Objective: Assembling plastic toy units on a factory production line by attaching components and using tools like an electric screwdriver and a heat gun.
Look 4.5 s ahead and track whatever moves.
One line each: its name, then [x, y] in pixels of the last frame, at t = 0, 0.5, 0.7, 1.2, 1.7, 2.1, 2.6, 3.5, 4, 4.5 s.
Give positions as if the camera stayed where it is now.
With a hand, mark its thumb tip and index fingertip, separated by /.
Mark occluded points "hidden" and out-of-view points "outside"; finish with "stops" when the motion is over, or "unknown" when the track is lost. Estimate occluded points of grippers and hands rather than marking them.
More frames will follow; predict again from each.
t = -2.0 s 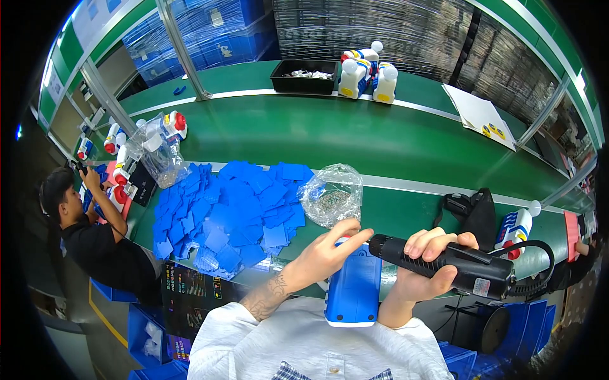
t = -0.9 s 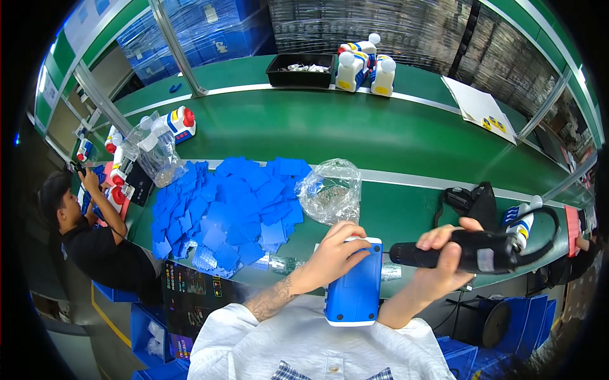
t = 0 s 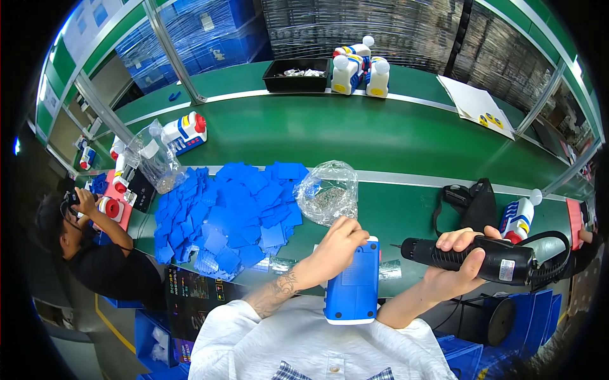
black electric screwdriver: [471, 259] [465, 259] [464, 258] [464, 266] [461, 264] [453, 269] [441, 270] [429, 252] [418, 235] [406, 237]
left hand: [361, 244]/[366, 238] [349, 230]/[349, 227] [331, 214]/[332, 211] [325, 205]/[328, 202] [325, 199]/[325, 198] [342, 228]/[339, 216] [353, 248]/[356, 230] [358, 258]/[369, 240] [352, 261]/[361, 238] [352, 263]/[359, 236]
right hand: [480, 252]/[492, 223] [478, 258]/[489, 227] [480, 258]/[489, 226] [481, 279]/[481, 238] [480, 282]/[479, 239] [476, 293]/[471, 245] [461, 302]/[458, 247] [421, 261]/[429, 221] [394, 233]/[406, 208] [367, 237]/[388, 213]

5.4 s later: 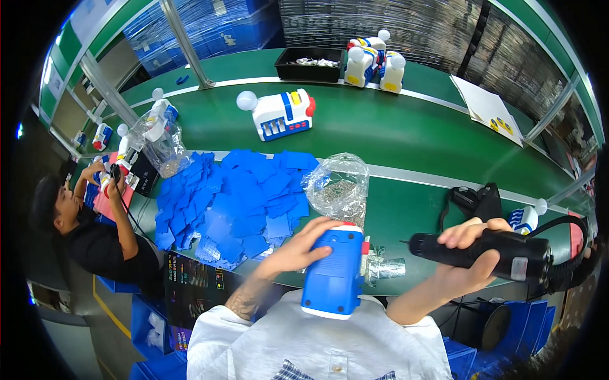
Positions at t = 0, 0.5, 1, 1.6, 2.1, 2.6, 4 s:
black electric screwdriver: [481, 254] [386, 233] [384, 239] stops
white and blue plastic toy with red cap: [335, 271] [310, 269] [357, 222] [408, 152] [408, 139] [422, 142] [443, 144]
left hand: [332, 252]/[341, 223] [297, 256]/[290, 225] [336, 251]/[352, 217] [357, 239]/[384, 226] [342, 269]/[353, 253] [339, 269]/[347, 256] [329, 257]/[333, 252]
right hand: [485, 255]/[489, 216] [381, 230]/[396, 218] [427, 220]/[395, 207] [424, 174]/[439, 163] [404, 152]/[420, 134] [343, 130]/[344, 95] [431, 146]/[451, 132]

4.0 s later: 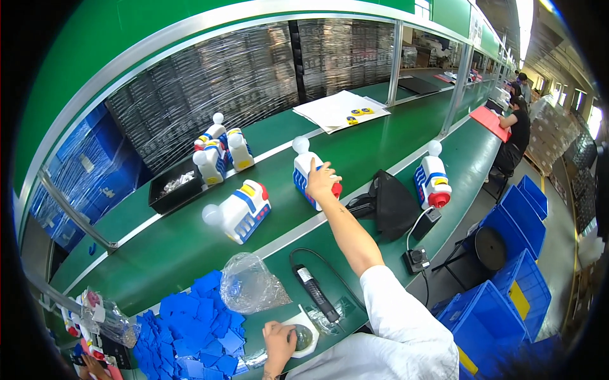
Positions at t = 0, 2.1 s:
white and blue plastic toy with red cap: [314, 179] [439, 185]
right hand: [309, 186]/[317, 161] [436, 175]/[447, 160]

